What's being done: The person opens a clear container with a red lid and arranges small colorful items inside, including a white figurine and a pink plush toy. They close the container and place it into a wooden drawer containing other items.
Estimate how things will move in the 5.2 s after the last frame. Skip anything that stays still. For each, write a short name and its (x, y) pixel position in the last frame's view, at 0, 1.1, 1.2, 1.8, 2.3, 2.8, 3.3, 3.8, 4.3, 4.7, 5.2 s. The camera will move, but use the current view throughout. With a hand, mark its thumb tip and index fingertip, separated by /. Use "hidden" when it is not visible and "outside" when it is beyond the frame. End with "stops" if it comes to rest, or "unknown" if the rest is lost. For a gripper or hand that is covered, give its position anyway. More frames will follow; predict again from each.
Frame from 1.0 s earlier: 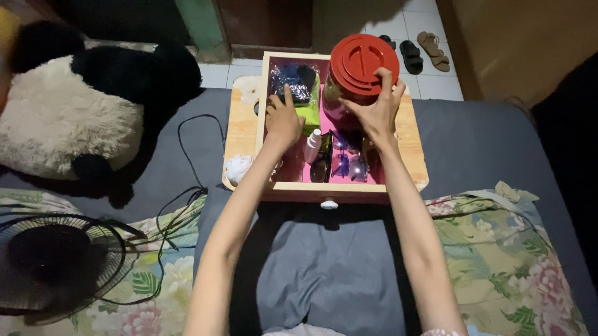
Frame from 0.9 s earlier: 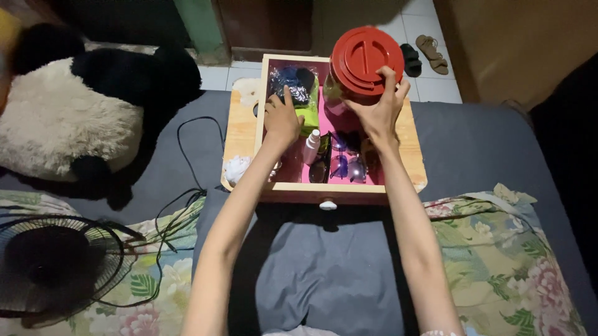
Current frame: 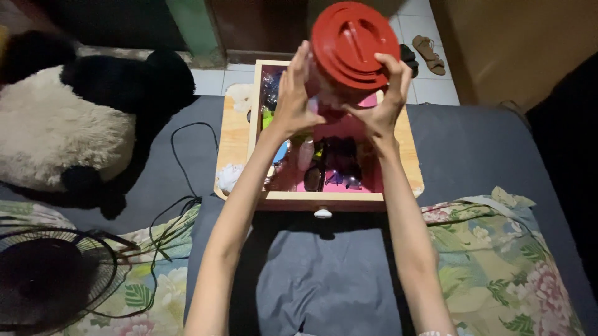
clear container with red lid: (350, 58) (233, 77) (232, 78) (240, 76) (241, 76) (240, 77) (243, 77) stops
lime green soft pack: (268, 118) (268, 118) (268, 118) (292, 112) (296, 111) (319, 110) (336, 105) (337, 99) (339, 105) stops
clear plastic bag of dark items: (272, 90) (272, 90) (272, 90) (293, 88) (298, 87) (321, 86) (314, 100) (301, 103) (301, 103) (300, 103) (339, 94)
left hand: (331, 123)/(302, 50) (270, 115)/(183, 81) (268, 115)/(183, 82) (276, 115)/(192, 82) (277, 118)/(193, 84) (279, 117)/(195, 83) (277, 114)/(196, 81) (277, 113)/(197, 80) (280, 117)/(199, 82) stops
right hand: (339, 103)/(379, 57) (299, 96)/(314, 106) (302, 98)/(308, 106) (301, 108)/(311, 112) (311, 108)/(321, 107) (340, 103)/(349, 101) (352, 107)/(360, 106) (329, 131)/(333, 105) (306, 100)/(327, 104) (304, 106)/(312, 106) (355, 95)/(372, 84)

